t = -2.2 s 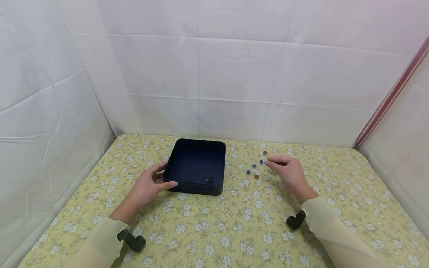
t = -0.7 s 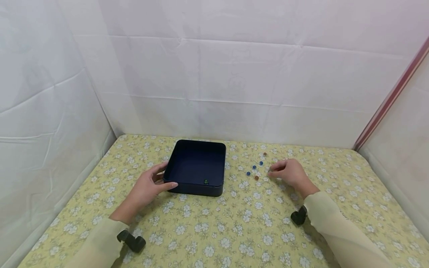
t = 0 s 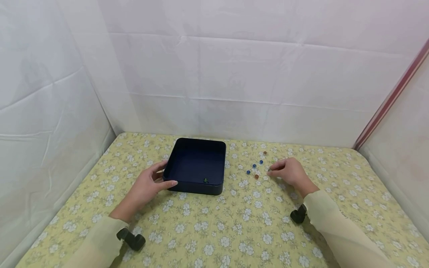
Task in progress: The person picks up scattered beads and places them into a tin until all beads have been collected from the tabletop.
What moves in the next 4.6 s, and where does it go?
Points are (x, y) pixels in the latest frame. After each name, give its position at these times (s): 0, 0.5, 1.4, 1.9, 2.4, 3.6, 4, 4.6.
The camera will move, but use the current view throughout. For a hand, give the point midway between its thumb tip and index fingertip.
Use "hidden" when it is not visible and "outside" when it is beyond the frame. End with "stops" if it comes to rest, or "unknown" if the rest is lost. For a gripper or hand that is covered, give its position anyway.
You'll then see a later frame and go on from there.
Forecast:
green glass bead: (270, 170) (270, 170) (267, 172) (264, 172) (258, 171) (247, 167) (242, 166) (235, 163)
right hand: (261, 170) (261, 170) (258, 172) (256, 172) (251, 172) (240, 168) (235, 166) (229, 164)

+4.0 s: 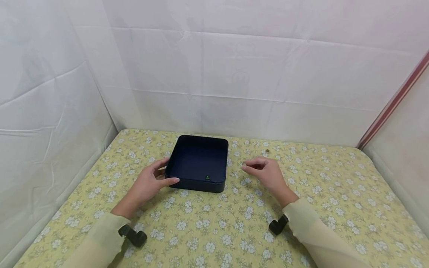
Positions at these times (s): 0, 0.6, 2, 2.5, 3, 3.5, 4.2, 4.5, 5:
green glass bead: (244, 164) (237, 161) (219, 153) (212, 150) (207, 147) (200, 144) (194, 143) (192, 144) (191, 145)
right hand: (237, 164) (231, 162) (214, 154) (208, 152) (203, 148) (196, 145) (189, 145) stops

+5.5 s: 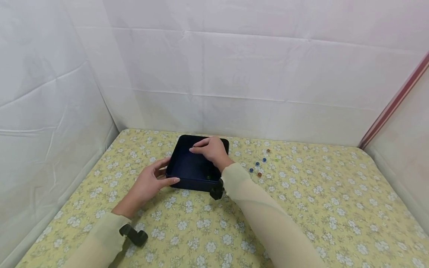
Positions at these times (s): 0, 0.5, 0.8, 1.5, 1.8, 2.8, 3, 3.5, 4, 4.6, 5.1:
green glass bead: (192, 147) (192, 150) (192, 152) (193, 155) (194, 155) (195, 162) (196, 169) (196, 169) hidden hidden hidden
right hand: (189, 149) (189, 151) (189, 153) (190, 156) (191, 157) (191, 157) (190, 153) (197, 148) (208, 147) (227, 149) (244, 148)

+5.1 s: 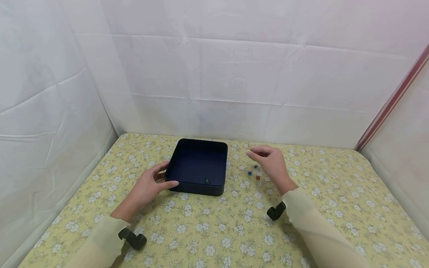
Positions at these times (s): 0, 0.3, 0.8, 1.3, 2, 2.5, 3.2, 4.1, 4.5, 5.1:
right hand: (242, 151) (251, 150) (264, 150) (266, 154) (266, 159) (266, 161) stops

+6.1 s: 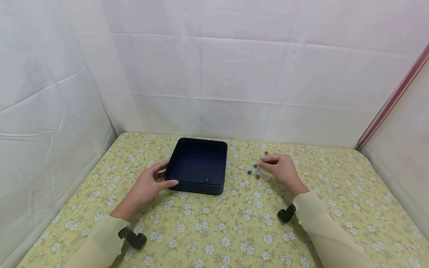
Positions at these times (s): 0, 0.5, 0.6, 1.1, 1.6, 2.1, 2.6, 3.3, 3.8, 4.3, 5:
yellow glass bead: (260, 161) (254, 161) (252, 161) (244, 161) (236, 160) (228, 158) (222, 157) (212, 154) (204, 153) (198, 152) (193, 152)
right hand: (252, 161) (246, 161) (245, 161) (237, 161) (230, 160) (222, 159) (217, 158) (206, 155) (200, 154) (193, 154) (189, 154)

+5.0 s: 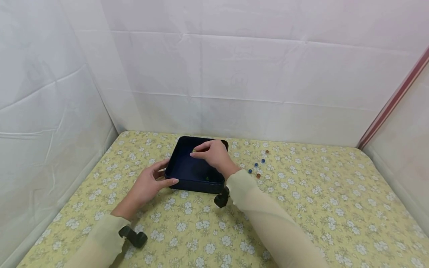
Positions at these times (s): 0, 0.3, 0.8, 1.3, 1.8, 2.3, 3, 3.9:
yellow glass bead: (194, 151) (193, 152) (191, 154) (191, 156) (192, 158) (193, 160) (195, 163) (203, 171)
right hand: (189, 153) (188, 154) (188, 155) (188, 157) (189, 159) (190, 161) (191, 162) (196, 154)

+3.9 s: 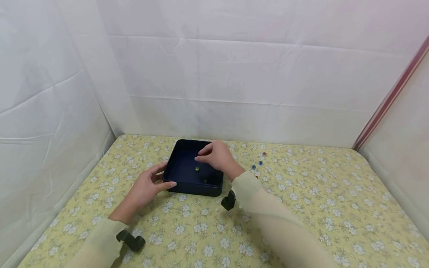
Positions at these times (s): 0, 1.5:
right hand: (194, 156) (240, 162)

